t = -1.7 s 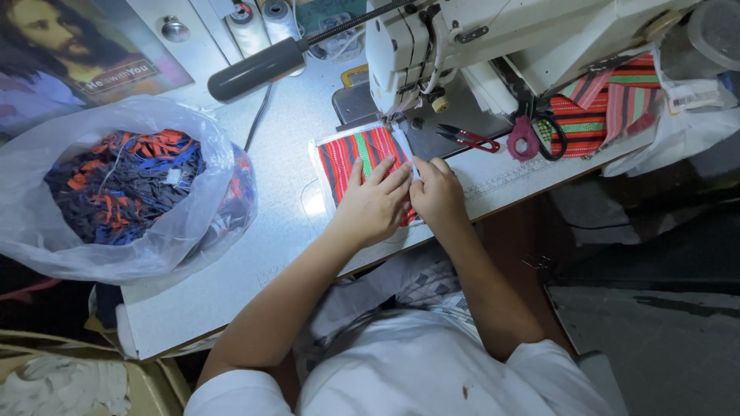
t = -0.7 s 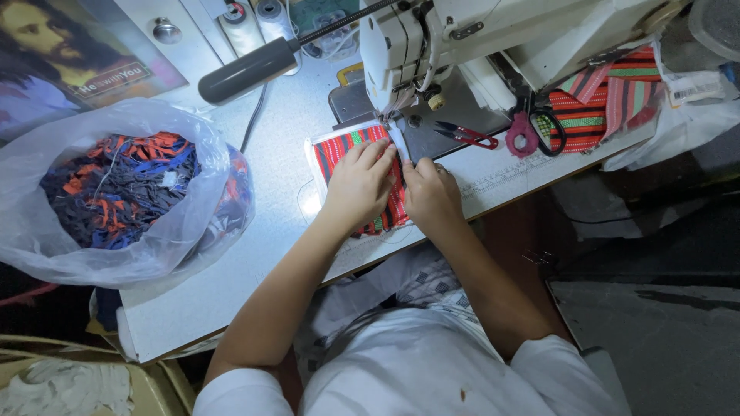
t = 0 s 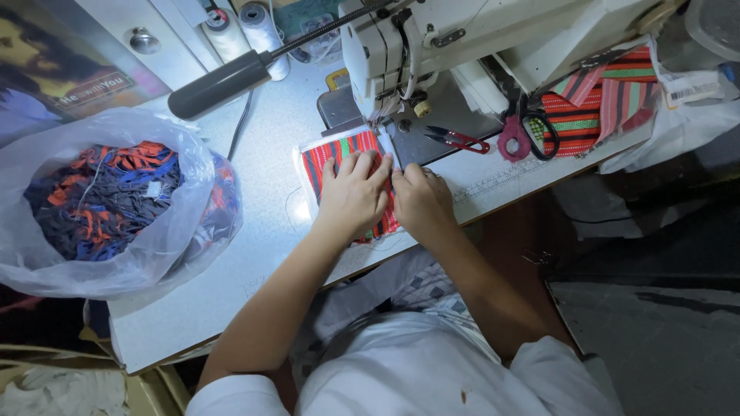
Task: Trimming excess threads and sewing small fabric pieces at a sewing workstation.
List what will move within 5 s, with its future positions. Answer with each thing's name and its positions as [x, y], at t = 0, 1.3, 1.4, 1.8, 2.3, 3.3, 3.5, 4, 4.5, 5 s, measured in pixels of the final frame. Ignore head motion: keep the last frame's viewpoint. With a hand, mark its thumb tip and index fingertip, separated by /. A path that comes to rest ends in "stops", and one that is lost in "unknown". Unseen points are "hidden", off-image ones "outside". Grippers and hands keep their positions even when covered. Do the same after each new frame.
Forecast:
red striped fabric square with white binding: [347, 183] [346, 174] [343, 171] [339, 156] stops
left hand: [383, 188]/[389, 158] [377, 179]/[384, 149] [375, 175]/[381, 146] [370, 160]/[374, 138] [374, 159]/[374, 140] [384, 174]/[382, 144] [385, 175]/[385, 147] [384, 180]/[388, 158] [388, 200]/[384, 164] [373, 186]/[385, 172]
right hand: [400, 186]/[394, 172] [400, 180]/[391, 168] [396, 177]/[388, 163] [392, 159]/[381, 150] [406, 161]/[400, 146] [405, 176]/[397, 159] [408, 171]/[397, 159] [417, 168]/[405, 156] [401, 169]/[401, 144] [390, 169]/[396, 145]

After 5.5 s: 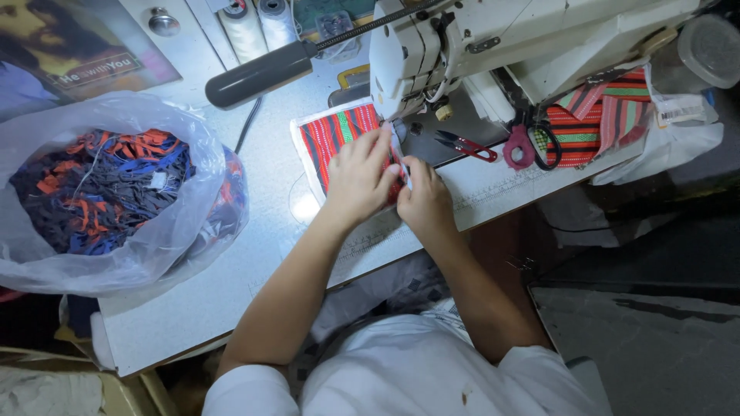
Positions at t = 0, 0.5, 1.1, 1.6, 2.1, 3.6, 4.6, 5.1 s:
left hand: [397, 167]/[391, 130] [403, 178]/[395, 154] [394, 176]/[392, 153] [394, 190]/[396, 164] [393, 183]/[398, 170] [403, 203]/[406, 180] [397, 175]/[396, 151] [400, 189]/[403, 167]
right hand: [409, 188]/[405, 160] [414, 177]/[410, 160] [406, 169]/[404, 165] [410, 168]/[407, 164] [410, 171]/[403, 156] [411, 171]/[398, 156] stops

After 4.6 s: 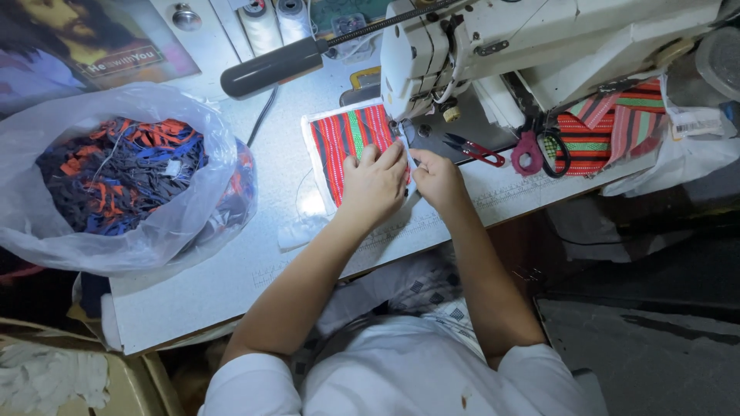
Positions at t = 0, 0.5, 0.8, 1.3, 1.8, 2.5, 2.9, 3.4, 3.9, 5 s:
left hand: [405, 174]/[405, 151] [407, 188]/[411, 167] [409, 197]/[413, 170] [407, 211]/[414, 181] [399, 186]/[405, 164] [407, 159]/[407, 156] [401, 161]/[403, 156] [404, 170]/[404, 157] [396, 159]/[402, 159] [392, 174]/[408, 156]
right hand: [423, 171]/[412, 155] [423, 168]/[409, 152] [420, 171]/[407, 154] [418, 168]/[408, 162] [426, 174]/[412, 159] [426, 168]/[429, 150] [411, 179]/[417, 166] [430, 167]/[420, 157] [422, 189]/[419, 168] [428, 186]/[428, 167]

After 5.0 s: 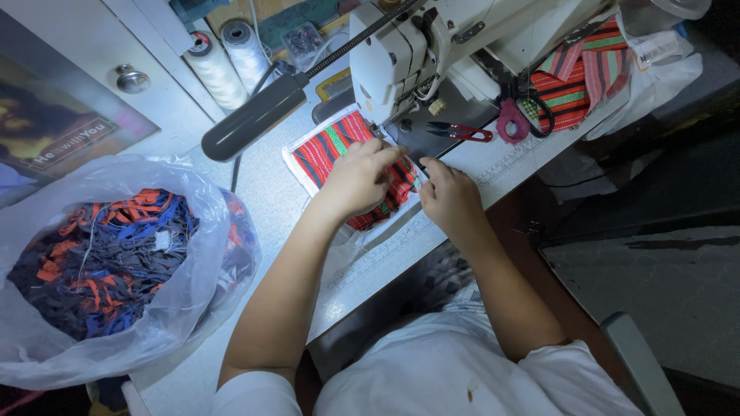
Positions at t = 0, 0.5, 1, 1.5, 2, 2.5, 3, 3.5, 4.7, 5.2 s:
large scissors with pink and black handles: [512, 92] [512, 92] [512, 98] [521, 129] [511, 195] [486, 213] [477, 212] [471, 220] [457, 220] [454, 215]
left hand: [391, 180]/[402, 157] [394, 195]/[405, 173] [398, 177]/[411, 160] [389, 186]/[401, 174] [387, 187]/[399, 175] [385, 186]/[399, 174] [382, 184]/[387, 176] [382, 186]/[393, 172] stops
right hand: [430, 181]/[424, 163] [437, 171]/[435, 156] [517, 134]/[523, 117] [523, 185]/[536, 163] [523, 240]/[540, 246] [528, 263]/[534, 256] [513, 270]/[519, 254] [475, 273]/[500, 260] [458, 261]/[484, 267] [462, 260]/[485, 262]

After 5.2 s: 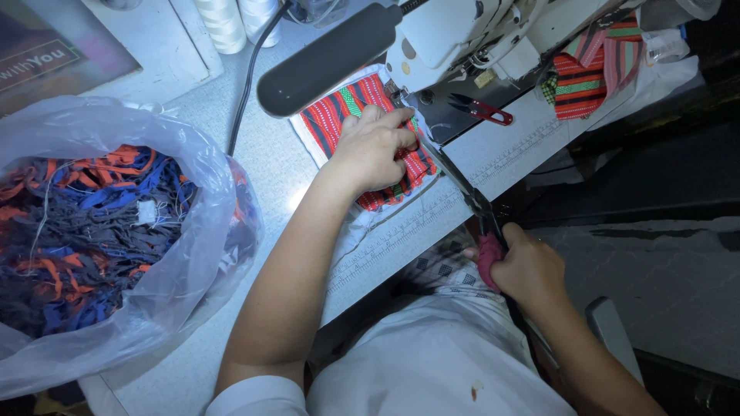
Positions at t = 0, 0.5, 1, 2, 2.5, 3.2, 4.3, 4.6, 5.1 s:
large scissors with pink and black handles: [476, 202] [473, 196] [468, 190] [481, 183] [490, 179] [497, 190] [464, 217] [465, 217] [455, 203]
left hand: [400, 166]/[411, 151] [398, 167]/[409, 153] [399, 166]/[408, 153] [411, 138]/[418, 131] [424, 142]/[423, 143] [410, 142]/[409, 143] [407, 143]/[406, 142] [407, 144]/[405, 144] [410, 149]/[407, 147]
right hand: [481, 250]/[502, 252] [481, 244]/[499, 245] [477, 233]/[494, 241] [515, 226]/[519, 236] [531, 217]/[529, 228] [537, 241]/[537, 239] [501, 237]/[504, 258] [504, 243]/[505, 263] [489, 222]/[487, 247]

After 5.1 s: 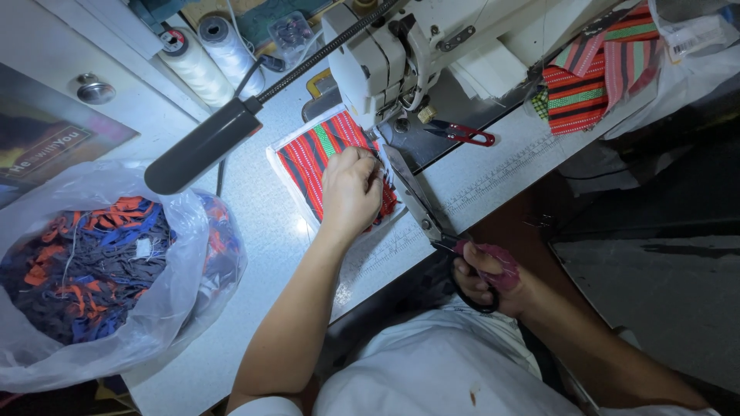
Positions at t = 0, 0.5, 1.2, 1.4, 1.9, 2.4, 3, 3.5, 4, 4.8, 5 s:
red striped fabric square with white binding: [335, 169] [335, 168] [336, 169] [337, 169] [336, 172] [335, 173] [335, 173] [334, 175] [338, 190] stops
large scissors with pink and black handles: [432, 228] [431, 229] [433, 231] [433, 231] [431, 233] [421, 223] [424, 226] [440, 233] [464, 263] [444, 287] [457, 291]
left hand: [378, 178]/[376, 177] [379, 180]/[378, 176] [403, 175]/[380, 171] [398, 171]/[384, 172] [386, 176]/[382, 176] [384, 176]/[382, 178] [384, 181]/[382, 180] [367, 175]/[368, 178] [269, 218]/[268, 226] [358, 265]/[368, 250] [359, 259]/[362, 252]
right hand: [466, 246]/[465, 272] [460, 252]/[468, 272] [441, 267]/[466, 277] [439, 272]/[463, 281] [457, 260]/[463, 282] [449, 245]/[445, 271] [446, 255]/[455, 270] [450, 270]/[475, 275] [485, 306]/[503, 301] [473, 337]/[501, 323] [489, 342]/[508, 327]

